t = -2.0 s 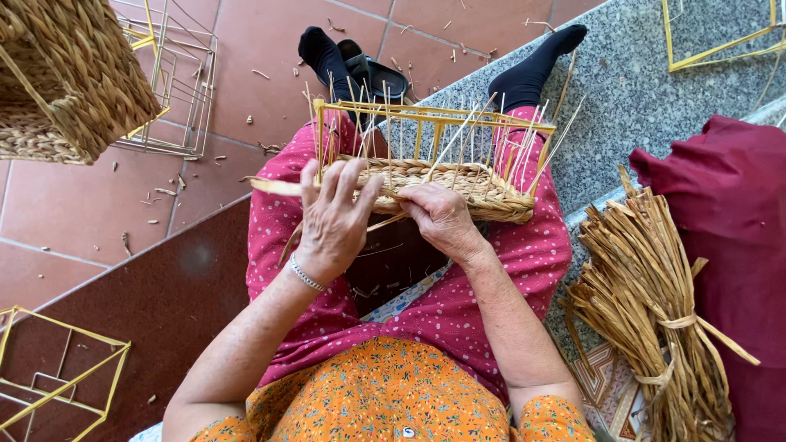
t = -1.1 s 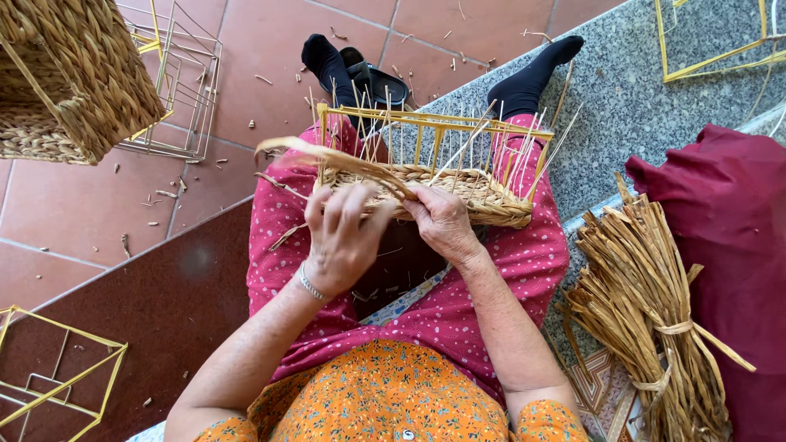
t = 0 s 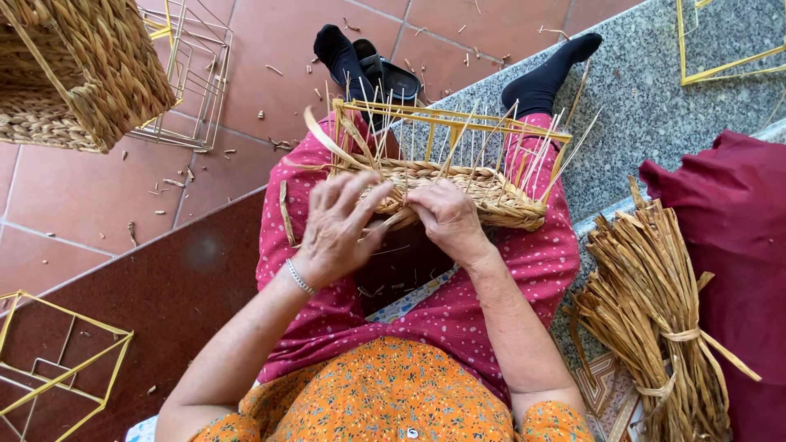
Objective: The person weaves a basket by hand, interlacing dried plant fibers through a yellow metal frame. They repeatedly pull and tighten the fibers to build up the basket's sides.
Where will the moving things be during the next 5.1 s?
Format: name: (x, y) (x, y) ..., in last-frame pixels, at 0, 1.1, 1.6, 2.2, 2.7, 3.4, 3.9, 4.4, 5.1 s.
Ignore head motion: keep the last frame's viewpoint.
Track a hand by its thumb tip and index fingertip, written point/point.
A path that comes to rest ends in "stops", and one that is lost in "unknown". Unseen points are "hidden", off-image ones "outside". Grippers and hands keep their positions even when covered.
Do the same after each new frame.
dried fiber strand: (338, 147) (198, 233) (282, 200) (337, 190) (367, 236) (290, 217) (307, 135) (320, 149) (276, 178)
left hand: (376, 224)/(385, 189) (320, 217)/(321, 184) (351, 207)/(361, 194) (387, 183)/(387, 179) (363, 223)/(362, 188) (367, 240)/(360, 214) (361, 216)/(367, 209) (371, 175)/(369, 174) (330, 201)/(333, 187)
right hand: (408, 205)/(407, 198) (408, 189)/(426, 167) (399, 209)/(394, 193) (407, 198)/(402, 191) (398, 204)/(395, 200) (395, 186)/(381, 174) (388, 193)/(385, 185) (391, 197)/(386, 187) (378, 197)/(382, 196)

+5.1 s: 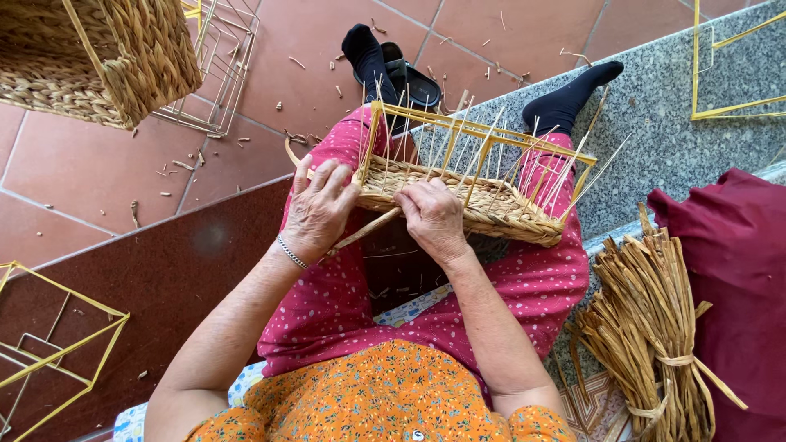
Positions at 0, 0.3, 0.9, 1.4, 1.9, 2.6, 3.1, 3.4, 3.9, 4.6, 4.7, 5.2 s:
dried fiber strand: (301, 166) (349, 197) (309, 189) (299, 193) (285, 192) (261, 208) (280, 212) (274, 213) (282, 213) (384, 121) (382, 114) (374, 96)
left hand: (351, 196)/(357, 182) (343, 202)/(343, 191) (354, 211)/(356, 203) (383, 178)/(370, 135) (345, 164)/(359, 132) (377, 224)/(382, 207) (353, 198)/(352, 193) (364, 201)/(357, 193) (375, 230)/(361, 206) (371, 192)/(376, 179) (372, 186)/(378, 179) (381, 177)/(391, 161)
right hand: (399, 197)/(403, 196) (399, 185)/(405, 181) (391, 213)/(387, 188) (400, 193)/(396, 184) (406, 189)/(400, 185) (387, 195)/(396, 190) (393, 199)/(386, 192) (391, 193)/(396, 192) (382, 179)/(376, 174) (391, 187)/(406, 160) (391, 185)/(405, 165) (386, 186)/(383, 185)

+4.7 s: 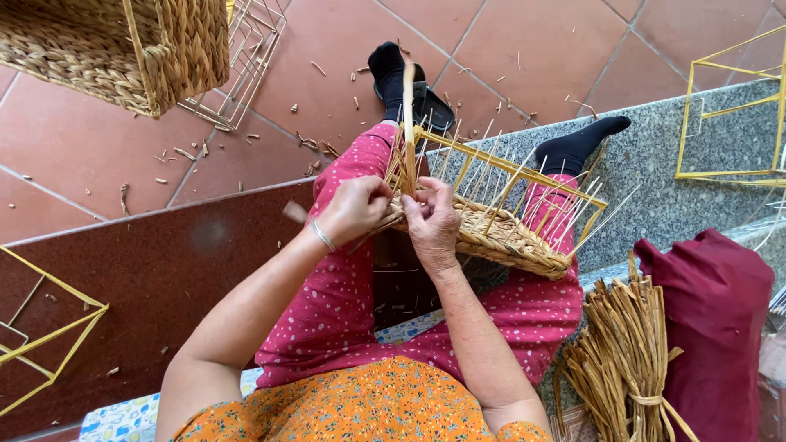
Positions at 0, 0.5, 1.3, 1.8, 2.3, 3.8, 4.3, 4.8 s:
dried fiber strand: (409, 129) (402, 110) (373, 152) (354, 166) (402, 164) (410, 164) (362, 147) (365, 149)
left hand: (386, 196)/(392, 190) (395, 188)/(406, 175) (351, 168)/(358, 173) (335, 182)/(312, 159) (393, 258)/(378, 223) (394, 188)/(399, 185) (394, 191)/(395, 169) (402, 215)/(392, 191)
right hand: (406, 198)/(422, 181) (400, 198)/(397, 196) (394, 208)/(398, 197) (374, 201)/(380, 196) (388, 201)/(390, 193) (421, 190)/(424, 168) (418, 196)/(425, 187) (420, 217)/(438, 215)

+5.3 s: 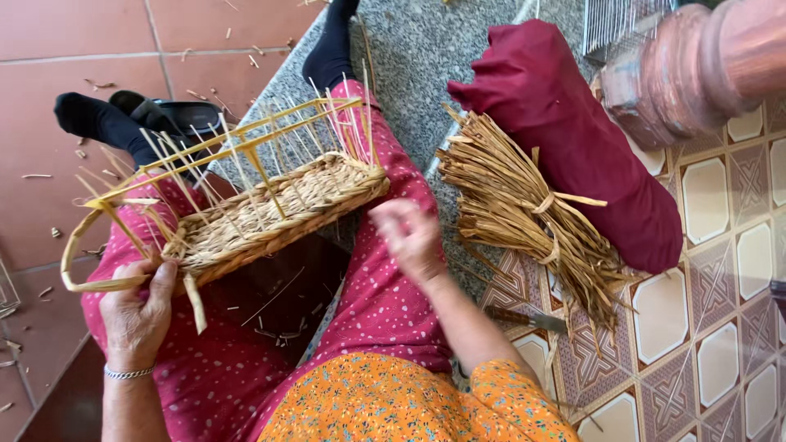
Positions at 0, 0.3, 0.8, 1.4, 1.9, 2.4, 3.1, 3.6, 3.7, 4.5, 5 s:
partly woven basket on yellow frame: (252, 190) (250, 193) (251, 197) (232, 204) (229, 200) (232, 205) (203, 222) (207, 215) (205, 216) (229, 204) (233, 201)
dried fiber strand: (71, 264) (63, 272) (78, 272) (95, 281) (104, 262) (88, 268) hidden hidden hidden hidden hidden
long dried fiber strand: hidden hidden (454, 190) (309, 255) (307, 248) (302, 241) (297, 253) (222, 264) (235, 264) (312, 252) (318, 249)
left hand: (174, 265)/(170, 262) (171, 270)/(164, 265) (168, 271)/(157, 266) (146, 310)/(135, 305) (154, 288)/(145, 276) (147, 283)/(119, 288) (155, 284)/(139, 275) (156, 289)/(143, 296) (158, 290)/(142, 296) (159, 267)/(142, 267) (172, 269)/(173, 270)
right hand: (383, 216)/(379, 215) (459, 187)/(463, 182) (437, 178)/(441, 175) (155, 280)/(161, 274) (163, 270)/(164, 264) (159, 253)/(175, 251) (166, 290)/(153, 271) (221, 269)/(246, 253) (220, 256)/(221, 230) (194, 275)/(205, 269) (192, 318)/(201, 283)

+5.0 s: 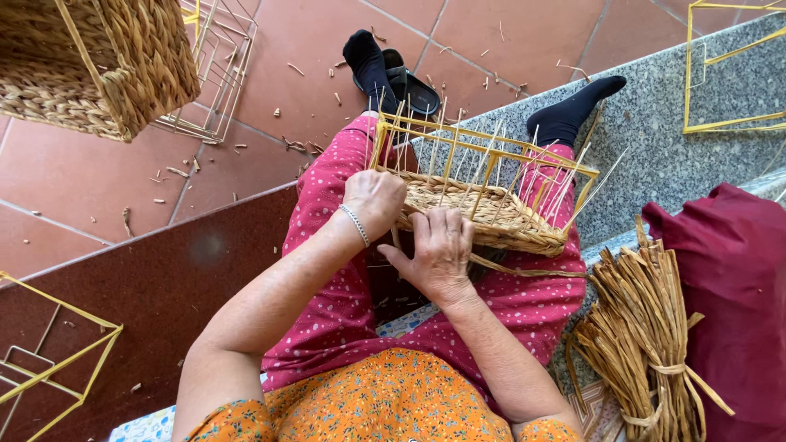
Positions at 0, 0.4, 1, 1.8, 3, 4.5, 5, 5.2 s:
long dried fiber strand: (506, 270) (511, 244) (510, 249) (517, 258) (504, 258) (558, 279) (540, 258) (537, 257)
left hand: (389, 196)/(387, 197) (392, 215)/(410, 196) (403, 218)/(404, 206) (407, 203)/(413, 194) (429, 208)/(429, 204) (410, 223)/(413, 221) (409, 229)/(411, 224) (416, 201)/(414, 191)
right hand: (390, 243)/(417, 225) (430, 216)/(430, 210) (427, 210)/(439, 205) (430, 241)/(438, 231) (523, 234)/(532, 241) (460, 219)/(461, 208) (423, 210)/(434, 205) (432, 213)/(439, 209)

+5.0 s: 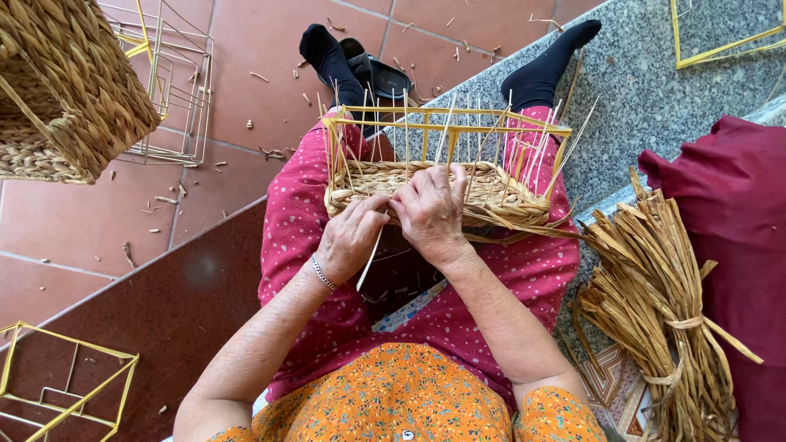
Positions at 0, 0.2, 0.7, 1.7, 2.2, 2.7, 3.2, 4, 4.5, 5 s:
long dried fiber strand: (516, 226) (514, 225) (513, 225) (528, 228) (526, 235) (498, 228) (529, 229) (549, 223) (536, 229) (509, 233)
left hand: (381, 222)/(379, 218) (385, 192)/(380, 183) (397, 192)/(402, 185) (412, 224)/(405, 196) (390, 215)/(396, 209) (396, 190)/(408, 162) (413, 193)/(417, 188) (435, 213)/(420, 206) (419, 198)/(413, 195) (409, 185)/(421, 170)
right hand: (390, 201)/(398, 195) (398, 203)/(404, 197) (417, 232)/(420, 218) (419, 203)/(424, 203) (421, 198)/(431, 202) (516, 230)/(526, 233) (442, 227)/(445, 211) (445, 200)/(448, 195) (437, 210)/(460, 208) (551, 246)/(569, 241)

